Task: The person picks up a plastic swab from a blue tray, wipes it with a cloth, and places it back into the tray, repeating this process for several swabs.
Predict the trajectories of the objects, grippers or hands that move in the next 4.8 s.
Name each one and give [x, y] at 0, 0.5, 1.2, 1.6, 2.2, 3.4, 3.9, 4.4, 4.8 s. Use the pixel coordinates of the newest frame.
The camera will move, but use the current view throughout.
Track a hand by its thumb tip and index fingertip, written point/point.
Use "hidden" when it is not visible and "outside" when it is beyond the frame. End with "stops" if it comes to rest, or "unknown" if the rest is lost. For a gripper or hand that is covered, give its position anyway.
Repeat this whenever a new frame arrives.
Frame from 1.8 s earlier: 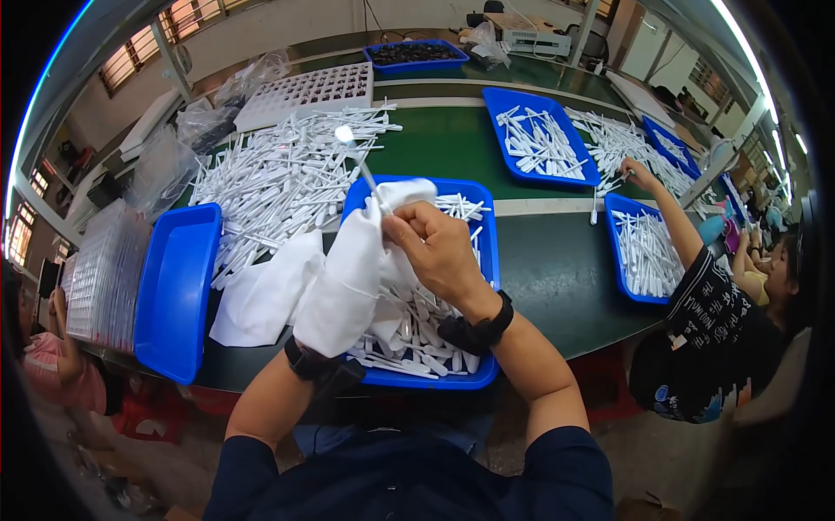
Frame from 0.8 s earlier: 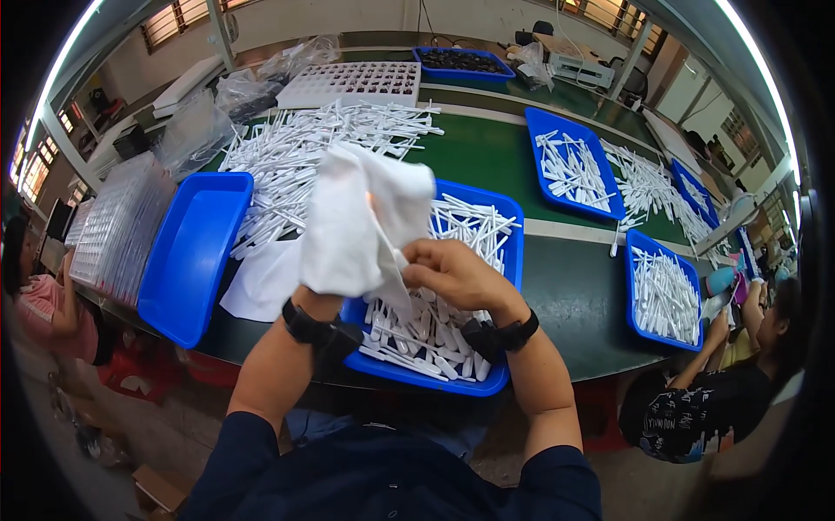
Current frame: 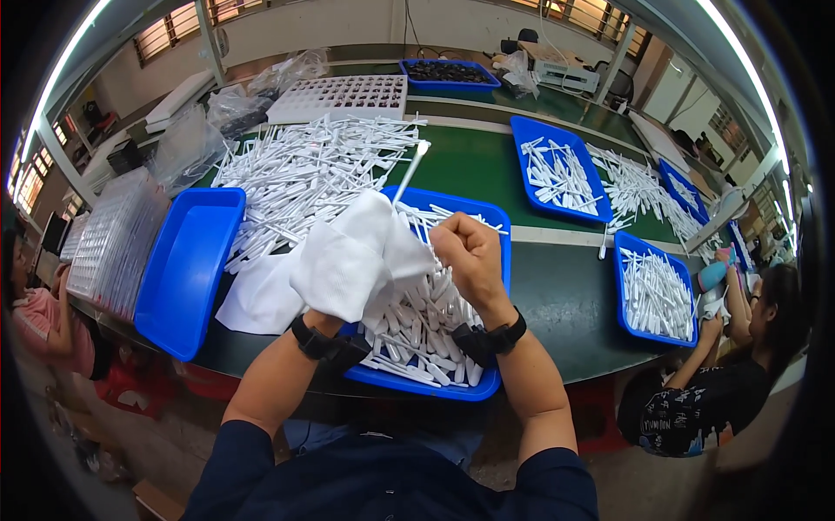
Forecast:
white wiping cloth: [357, 257] [367, 272] [355, 265] [353, 268] [356, 271] [379, 278] [362, 272] [341, 270] [350, 269]
white plastic swab: [398, 195] [398, 204] [444, 189] [444, 184] [451, 214] hidden hidden hidden hidden
white plastic swab: hidden hidden hidden hidden hidden hidden [367, 147] [391, 133] [410, 204]
left hand: [376, 259]/[375, 241] [399, 272]/[403, 249] [395, 273]/[386, 241] [392, 261]/[385, 233] [390, 293]/[382, 247] [410, 307]/[398, 281] [400, 277]/[385, 253] [392, 275]/[373, 238] [395, 272]/[379, 243]
right hand: [424, 234]/[420, 244] [420, 235]/[405, 246] [450, 220]/[434, 219] [455, 218]/[439, 221] [471, 232]/[474, 228] [376, 161]/[371, 156] [376, 152]/[369, 152] [395, 155]/[394, 165] [413, 234]/[398, 245]

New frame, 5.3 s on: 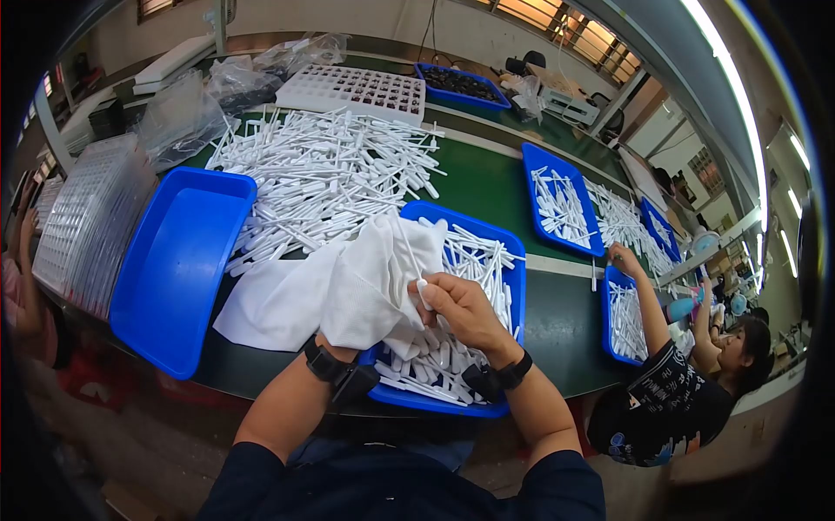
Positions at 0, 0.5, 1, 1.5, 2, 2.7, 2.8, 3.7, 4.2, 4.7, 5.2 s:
white wiping cloth: [376, 284] [384, 280] [376, 287] [398, 301] [391, 300] [390, 297] [391, 296] [377, 292] stops
white plastic swab: [414, 263] [411, 288] [409, 222] [466, 264] [474, 238] hidden hidden hidden hidden hidden hidden
white plastic swab: hidden hidden hidden hidden hidden [401, 143] [409, 141] [420, 228] [434, 230] [531, 210] hidden
left hand: [409, 268]/[406, 252] [406, 293]/[399, 260] [422, 293]/[417, 266] [430, 308]/[435, 294] [421, 310]/[433, 280] [426, 303]/[423, 281] [429, 303]/[427, 278] [407, 289]/[411, 257] [415, 294]/[418, 257] [422, 305]/[427, 264] [418, 302]/[419, 258]
right hand: [427, 288]/[415, 300] [415, 298]/[408, 302] [443, 276]/[435, 274] [482, 251]/[469, 261] [474, 243]/[478, 252] [400, 150]/[402, 142] [411, 148]/[413, 140] [440, 261]/[433, 260] [449, 262]/[443, 262] [537, 217]/[529, 224] [460, 159]/[455, 155]

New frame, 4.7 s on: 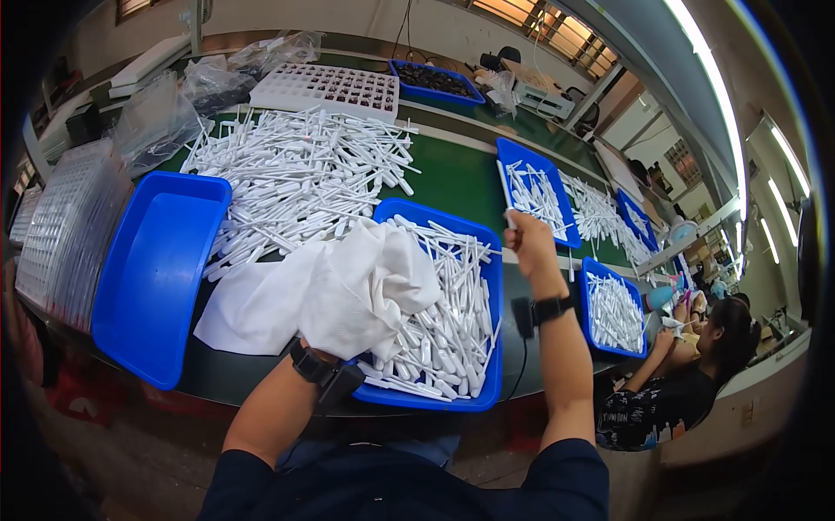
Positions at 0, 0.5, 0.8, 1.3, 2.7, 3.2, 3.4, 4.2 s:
white wiping cloth: [365, 289] [361, 289] [364, 290] [366, 290] [344, 275] [355, 289] stops
white plastic swab: hidden hidden [397, 148] [421, 155] [403, 261] [404, 261] [405, 261] hidden
left hand: [402, 303]/[405, 263] [398, 300]/[397, 257] [386, 293]/[389, 260] [392, 294]/[396, 253] [406, 270]/[385, 221] [387, 307]/[385, 264] [397, 311]/[393, 266] [389, 317]/[385, 281]
right hand: [514, 213]/[506, 219] [436, 156]/[431, 153] [400, 149]/[394, 145] [428, 146]/[417, 147] [423, 271]/[412, 291] [423, 270]/[409, 292] [423, 272]/[409, 295] [481, 170]/[480, 170]

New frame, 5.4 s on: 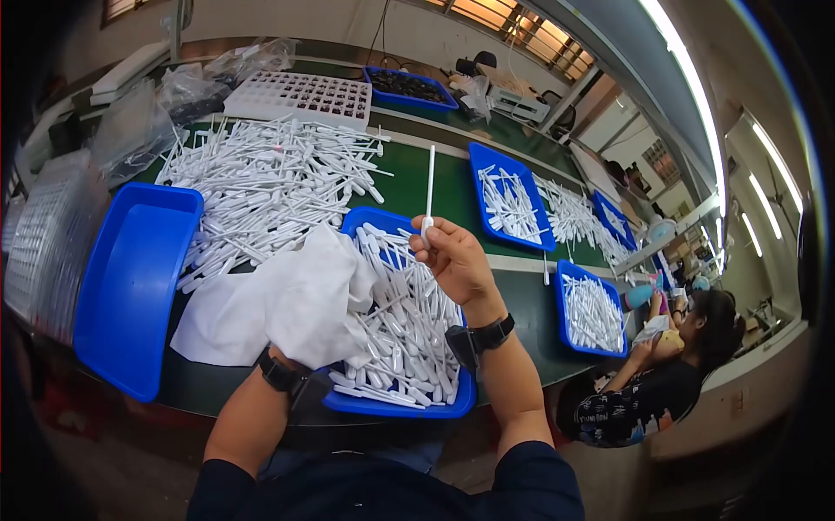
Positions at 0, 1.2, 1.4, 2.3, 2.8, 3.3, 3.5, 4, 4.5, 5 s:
white wiping cloth: [317, 297] [317, 297] [317, 298] [317, 298] [316, 297] [318, 298] [316, 298] [309, 284] [312, 293] [337, 316]
white plastic swab: [429, 198] [502, 208] [500, 195] hidden hidden hidden hidden hidden hidden hidden
white plastic swab: hidden hidden hidden [366, 130] [418, 176] [413, 185] [406, 187] [335, 258] [339, 253] [396, 259]
left hand: [358, 315]/[353, 292] [364, 322]/[362, 284] [356, 324]/[355, 296] [351, 307]/[340, 279] [360, 326]/[354, 295] [358, 321]/[351, 284] [358, 322]/[350, 283] [350, 307]/[335, 272] [349, 314]/[340, 273] [361, 324]/[377, 290]
right hand: [431, 224]/[416, 221] [500, 211]/[498, 216] [496, 193]/[502, 194] [376, 129]/[377, 126] [428, 194]/[420, 200] [423, 204]/[412, 213] [420, 206]/[408, 215] [349, 277]/[349, 290] [364, 297]/[363, 296] [384, 268]/[375, 271]

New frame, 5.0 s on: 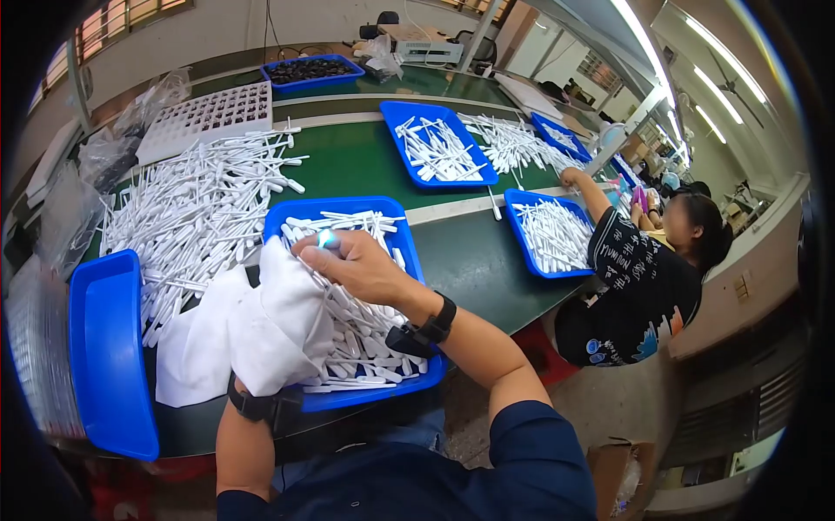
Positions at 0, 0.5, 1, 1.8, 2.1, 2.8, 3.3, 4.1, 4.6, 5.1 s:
white wiping cloth: [280, 319] [279, 317] [278, 323] [267, 317] [268, 317] [266, 317] [252, 317] [244, 320] [257, 317] [262, 318]
white plastic swab: [317, 244] [321, 239] [338, 235] [309, 289] [313, 291] [328, 287] hidden hidden hidden hidden
white plastic swab: hidden hidden hidden hidden hidden hidden hidden [287, 192] [310, 169] [351, 193]
left hand: [308, 319]/[308, 281] [311, 310]/[299, 284] [324, 326]/[306, 294] [312, 318]/[290, 276] [314, 321]/[294, 278] [308, 313]/[284, 272] [299, 311]/[268, 279] [293, 314]/[265, 288] [303, 315]/[274, 289] [306, 318]/[279, 293]
right hand: [305, 258]/[303, 262] [314, 222]/[307, 241] [318, 246]/[308, 258] [326, 307]/[317, 311] [328, 310]/[323, 315] [342, 295]/[340, 295] [323, 198]/[323, 197] [293, 189]/[302, 187] [320, 199]/[322, 197] [370, 216]/[362, 222]

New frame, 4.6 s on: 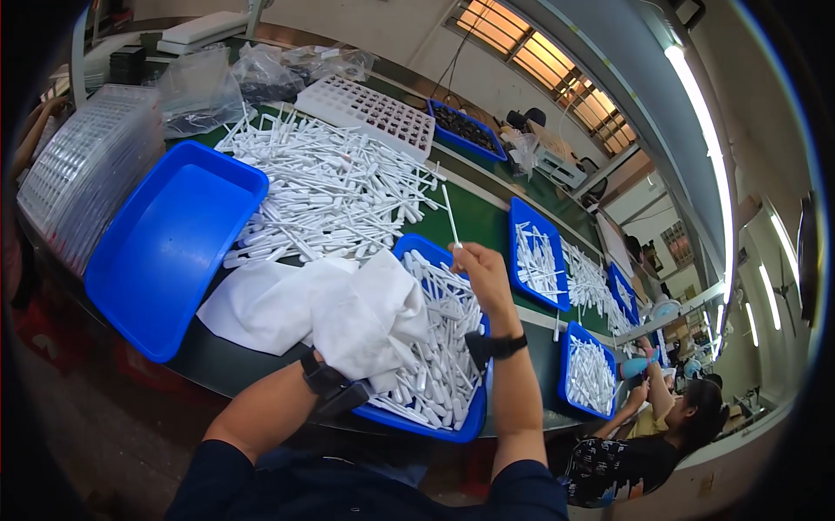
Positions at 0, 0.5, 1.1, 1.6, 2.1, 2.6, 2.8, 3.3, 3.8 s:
white wiping cloth: [368, 317] [380, 321] [388, 323] [375, 315] [372, 315] [383, 334] [386, 332] [372, 330] [378, 332]
white plastic swab: [453, 224] [482, 265] [465, 272] [422, 293] [399, 313] [461, 305] [461, 310] [458, 312] hidden
left hand: [407, 337]/[403, 305] [410, 341]/[411, 312] [420, 341]/[422, 313] [411, 330]/[406, 294] [408, 329]/[418, 294] [418, 333]/[428, 312] [420, 333]/[428, 317] [404, 357]/[417, 327] [419, 353]/[418, 317]
right hand: [448, 253]/[447, 251] [486, 291]/[476, 291] [473, 298]/[462, 298] [435, 319]/[426, 319] [401, 328]/[403, 318] [455, 296]/[441, 300] [472, 294]/[456, 303] [476, 300]/[471, 305] [415, 185]/[425, 191]

